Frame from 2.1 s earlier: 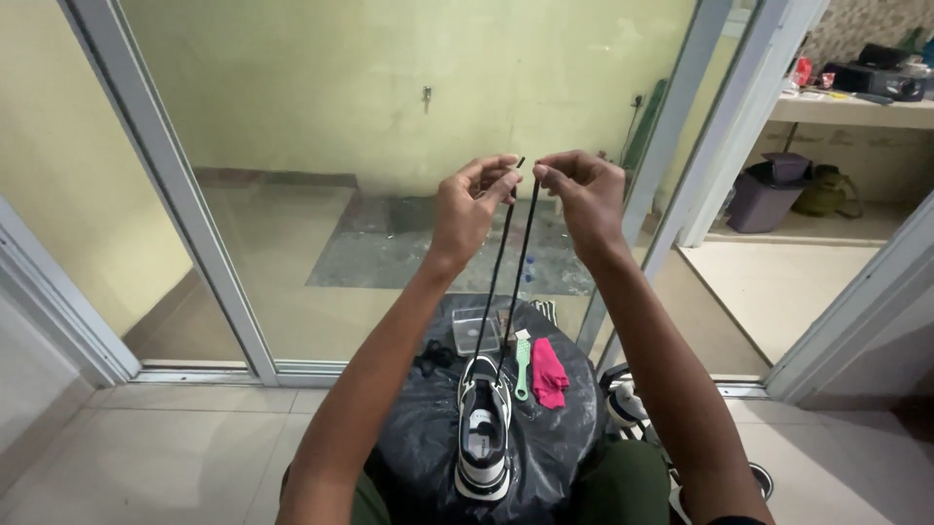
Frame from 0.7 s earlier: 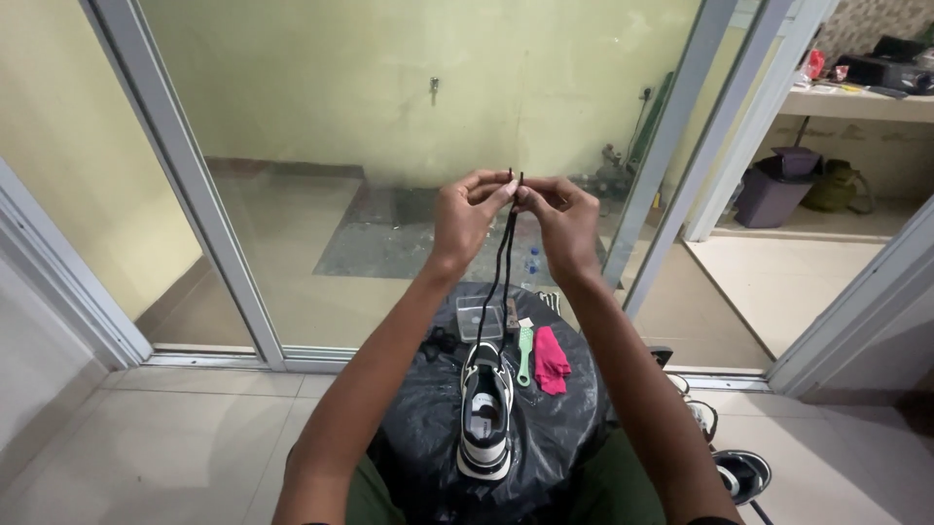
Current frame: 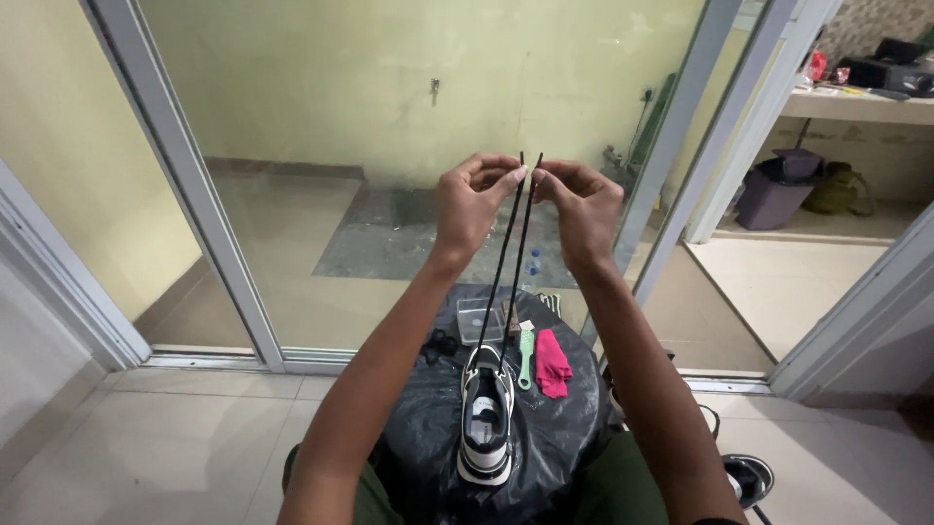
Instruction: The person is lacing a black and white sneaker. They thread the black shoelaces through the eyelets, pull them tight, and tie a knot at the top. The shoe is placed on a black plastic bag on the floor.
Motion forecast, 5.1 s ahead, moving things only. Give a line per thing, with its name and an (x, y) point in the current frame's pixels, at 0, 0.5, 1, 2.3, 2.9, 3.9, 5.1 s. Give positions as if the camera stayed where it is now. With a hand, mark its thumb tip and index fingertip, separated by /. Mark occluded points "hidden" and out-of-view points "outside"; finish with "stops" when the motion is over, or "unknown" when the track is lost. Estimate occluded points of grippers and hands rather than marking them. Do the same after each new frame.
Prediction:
black shoelace: (512, 255) (515, 291) (477, 336) (476, 353) stops
black and white sneaker: (486, 417) (486, 417) (486, 417) (493, 449) stops
left hand: (525, 171)/(517, 158) (457, 242)/(454, 236) (429, 331)/(423, 324) (465, 364)/(468, 354) (466, 357)/(467, 355) (458, 360)/(463, 352) (465, 363)/(467, 358)
right hand: (532, 171)/(540, 162) (523, 239)/(526, 230) (493, 318)/(491, 311) (477, 363)/(478, 362) (473, 366)/(473, 350) (500, 380)/(494, 373) (500, 376)/(498, 370)

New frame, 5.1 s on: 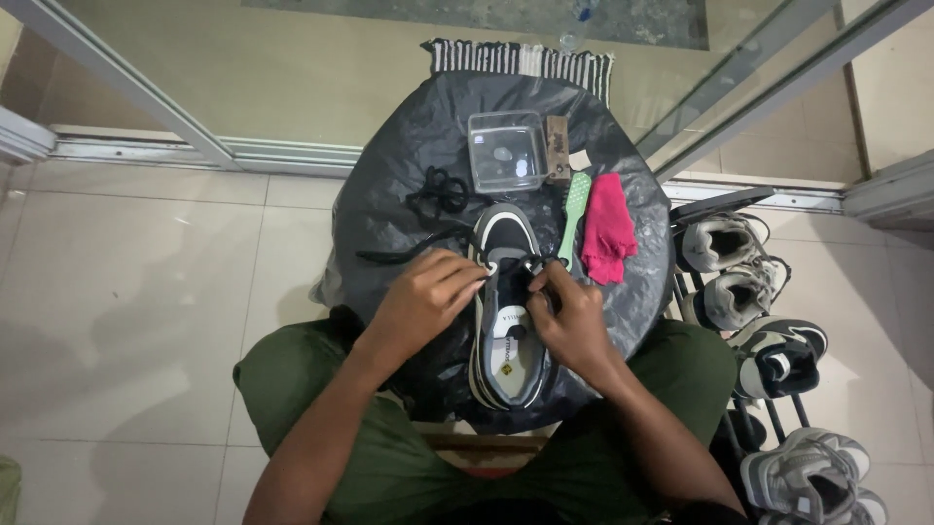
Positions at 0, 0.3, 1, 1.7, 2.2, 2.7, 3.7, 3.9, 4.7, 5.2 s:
left hand: (481, 285)/(486, 274) (476, 281)/(481, 275) (479, 285)/(482, 275) (452, 274)/(457, 255) (471, 289)/(478, 278) (431, 297)/(433, 281) (440, 295)/(453, 290) (422, 260)/(429, 258) (418, 252)/(419, 242) (431, 220)/(425, 211)

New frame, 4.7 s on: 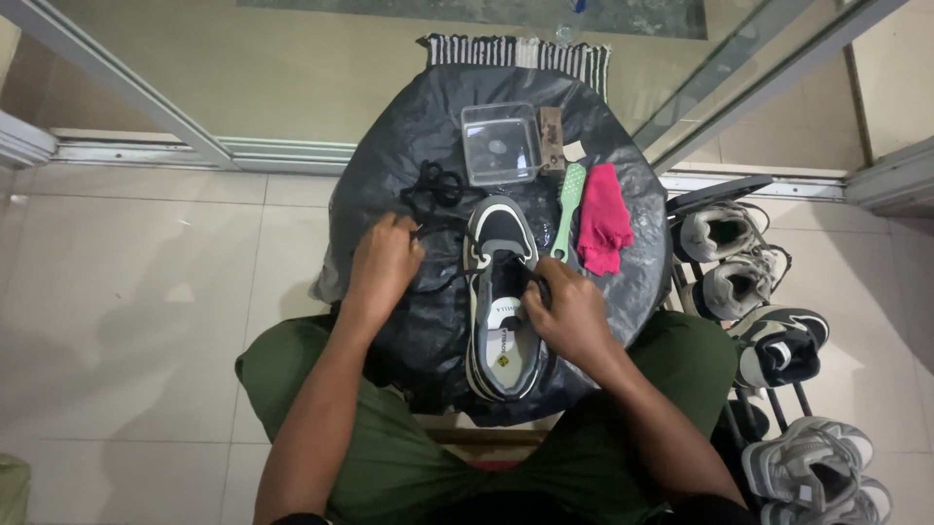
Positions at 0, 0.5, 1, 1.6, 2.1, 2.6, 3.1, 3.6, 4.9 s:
black shoelace: (476, 251) (477, 250) (517, 261) (517, 262) (517, 258) (515, 258) (520, 263) stops
left hand: (412, 246)/(412, 236) (420, 212)/(414, 203) (524, 279)/(523, 273) (514, 275)/(519, 270) (517, 274)/(521, 270) (516, 276)/(521, 271) (495, 297)/(506, 267) (491, 289)/(515, 260) (489, 282)/(504, 249)
right hand: (524, 287)/(530, 283) (527, 290)/(531, 286) (535, 285)/(532, 289) (537, 286)/(533, 291) (534, 276)/(528, 264) (535, 280)/(532, 273) (599, 255)/(595, 244) (558, 279)/(546, 263) (567, 266)/(556, 248)

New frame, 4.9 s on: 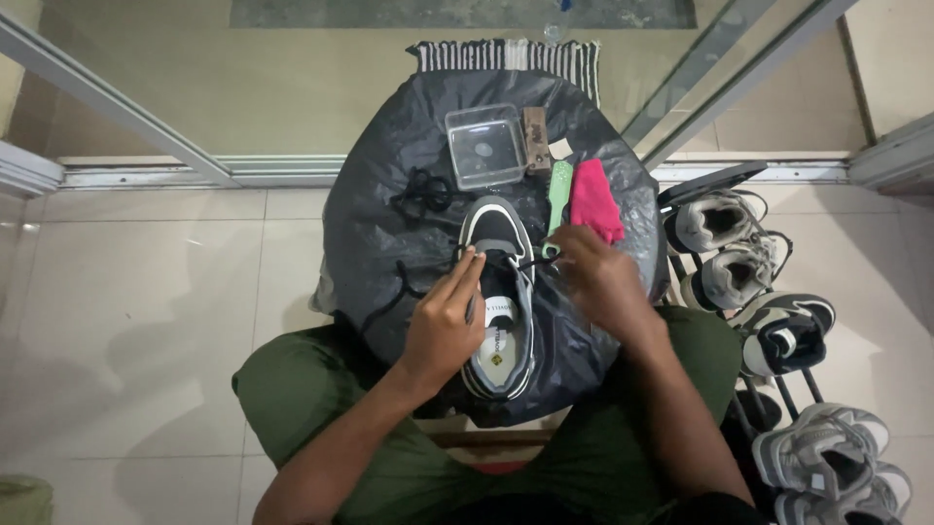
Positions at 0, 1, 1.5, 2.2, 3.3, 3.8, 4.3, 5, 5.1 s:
black shoelace: (514, 264) (504, 260) (514, 264) (524, 266) (499, 261) (489, 262) stops
left hand: (476, 284)/(488, 251) (473, 285)/(484, 249) (474, 288)/(481, 251) (476, 286)/(482, 252) (462, 286)/(466, 275) stops
right hand: (556, 264)/(544, 247) (531, 275)/(518, 271) (581, 259)/(572, 251) (629, 240)/(634, 239) (530, 259)/(530, 249) (489, 282)/(490, 279) (489, 282)/(489, 280) (480, 291)/(468, 286) (482, 292)/(472, 288)

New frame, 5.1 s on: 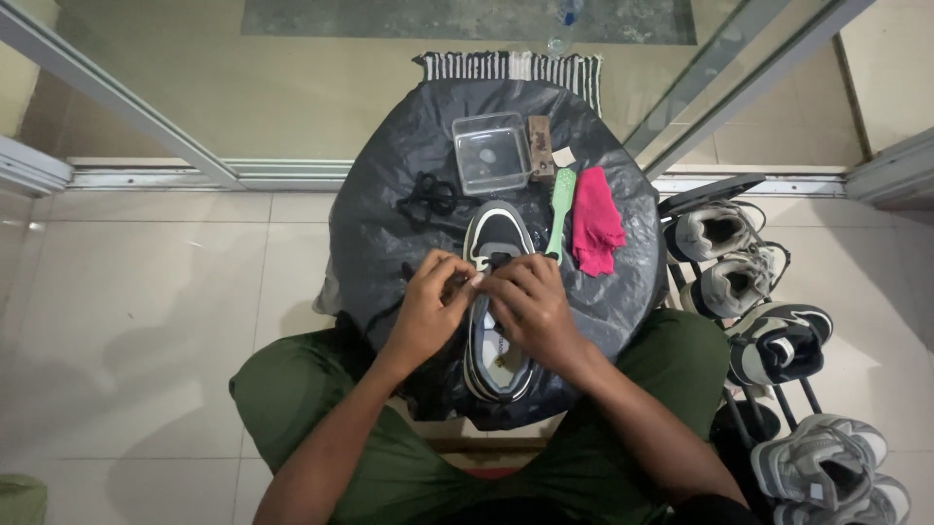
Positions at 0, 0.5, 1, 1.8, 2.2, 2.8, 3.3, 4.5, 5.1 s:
black shoelace: (496, 260) (478, 272) (482, 268) (474, 273) (490, 266) stops
left hand: (475, 276)/(474, 281) (407, 246)/(401, 255) (467, 288)/(476, 274) (404, 261)/(407, 255) (471, 291)/(476, 281) (456, 287)/(455, 284) (438, 296)/(438, 286) (439, 311)/(428, 316) (458, 291)/(466, 291)
right hand: (488, 291)/(478, 287) (500, 290)/(494, 291) (496, 293)/(489, 290) (500, 297)/(494, 292) (497, 296)/(496, 294) (519, 289)/(509, 284) (524, 303)/(523, 285) stops

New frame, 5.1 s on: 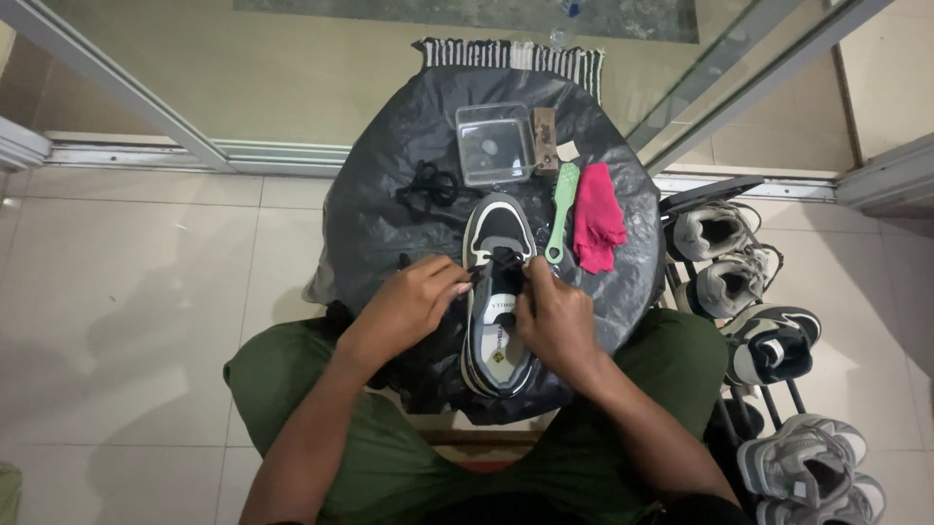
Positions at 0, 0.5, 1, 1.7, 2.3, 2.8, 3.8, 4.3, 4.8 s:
black shoelace: (492, 262) (491, 263) (487, 260) (501, 258) (517, 252) (517, 240) (502, 259) (510, 263) (511, 265)
left hand: (463, 284)/(471, 284) (449, 284)/(457, 289) (448, 260)/(465, 234) (495, 293)/(495, 280) (478, 270)/(477, 259) (438, 246)/(436, 230) (459, 253)/(476, 248) (495, 278)/(506, 264) (507, 287)/(509, 279)
right hand: (522, 300)/(527, 279) (521, 301)/(523, 279) (516, 292)/(518, 278) (508, 279)/(494, 267) (598, 233)/(598, 231) (637, 230)/(621, 211) (531, 280)/(531, 256) (538, 288)/(535, 292) (537, 286)/(536, 295)

